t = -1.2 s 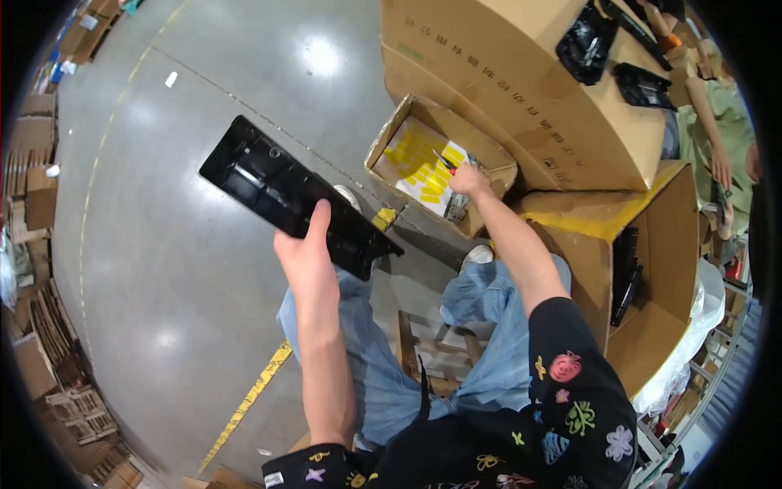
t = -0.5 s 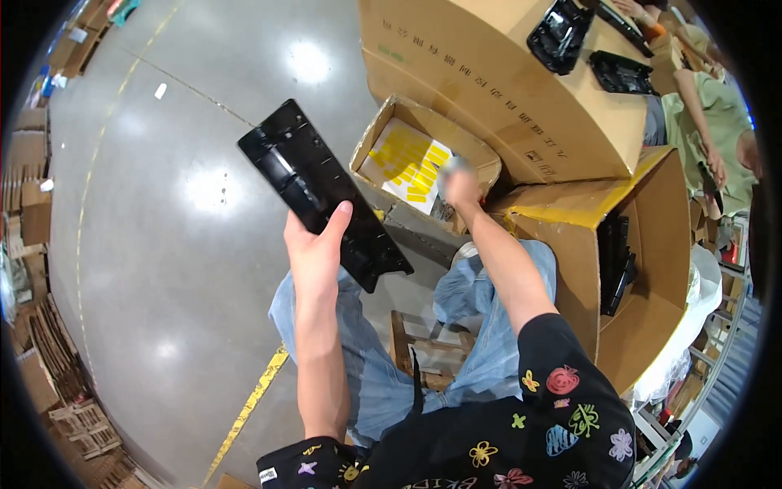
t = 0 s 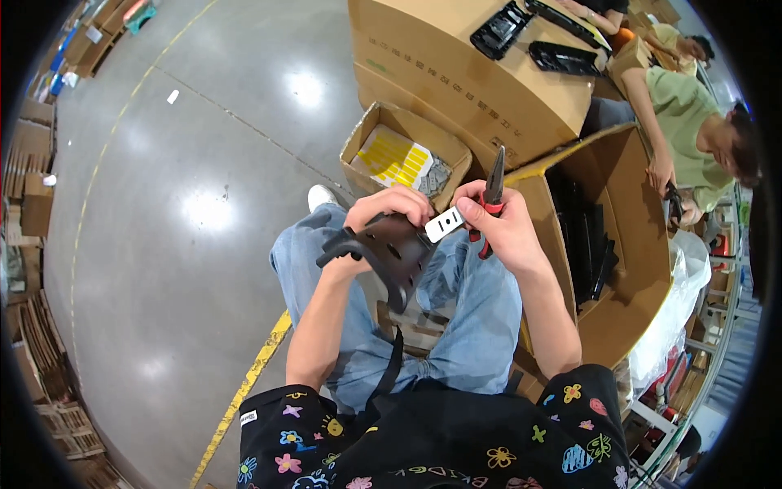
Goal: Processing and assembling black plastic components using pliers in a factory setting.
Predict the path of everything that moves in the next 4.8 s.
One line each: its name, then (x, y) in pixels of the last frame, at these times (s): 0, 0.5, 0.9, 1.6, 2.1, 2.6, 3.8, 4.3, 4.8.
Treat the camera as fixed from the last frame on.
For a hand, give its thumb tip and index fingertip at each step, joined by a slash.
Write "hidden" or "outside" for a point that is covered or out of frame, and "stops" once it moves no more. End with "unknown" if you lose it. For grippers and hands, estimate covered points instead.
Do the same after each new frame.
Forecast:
long black plastic cover: (385, 251) (398, 268) (412, 185) (450, 194) (437, 207) (446, 218) (396, 246) (432, 242) (457, 225)
red and black needle-nose pliers: (492, 200) (502, 246) (493, 299) (484, 307) (479, 309) (494, 325) (555, 232) (573, 283) (479, 330)
small silver metal plate: (444, 224) (449, 254) hidden hidden hidden hidden hidden hidden hidden
left hand: (416, 234)/(417, 219) (439, 259)/(449, 247) (420, 199)/(421, 190) (452, 239)/(451, 229) (447, 244)/(444, 237) (452, 260)/(453, 250) (386, 291)/(373, 223) (385, 279)/(415, 218) (404, 281)/(423, 211)
right hand: (462, 196)/(457, 198) (473, 256)/(482, 228) (527, 352)/(507, 330) (495, 416)/(482, 358) (485, 373)/(475, 353) (520, 382)/(483, 355) (531, 275)/(538, 227) (630, 364)/(558, 309) (564, 416)/(480, 374)

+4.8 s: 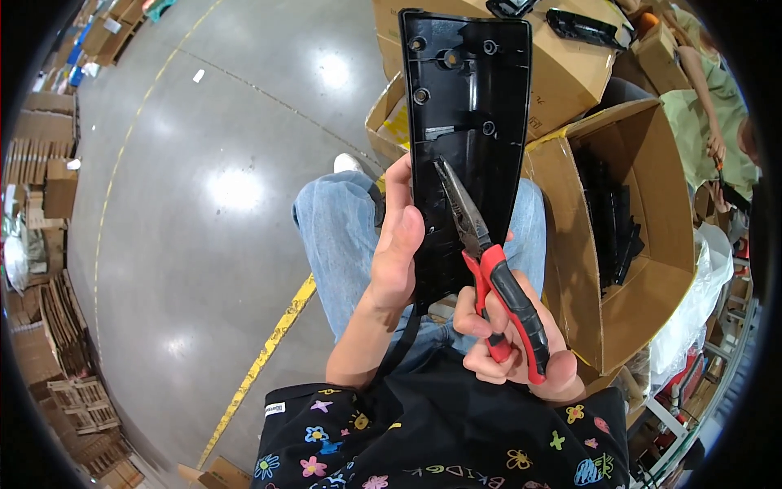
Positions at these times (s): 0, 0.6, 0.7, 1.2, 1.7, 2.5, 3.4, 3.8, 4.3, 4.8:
long black plastic cover: (464, 159) (445, 167) (419, 175) (405, 166) (435, 166) (449, 167) (416, 164) (431, 148) (467, 85) (535, 23)
red and black needle-nose pliers: (486, 263) (455, 278) (442, 294) (445, 315) (456, 312) (463, 334) (488, 208) (506, 204) (538, 95) (634, 72)
left hand: (407, 206)/(433, 152) (397, 216)/(430, 166) (350, 199)/(417, 158) (345, 237)/(413, 178) (376, 268)/(406, 187) (375, 283)/(405, 206) (367, 250)/(361, 182) (381, 190)/(391, 149) (443, 106)/(436, 85) (429, 139)/(430, 132)
right hand: (581, 366)/(489, 320) (481, 337)/(461, 330) (463, 348)/(447, 347) (501, 413)/(455, 353) (504, 385)/(465, 349) (508, 362)/(417, 356) (524, 204)/(494, 164) (457, 239)/(477, 207) (505, 114)/(517, 102) (618, 69)/(627, 76)

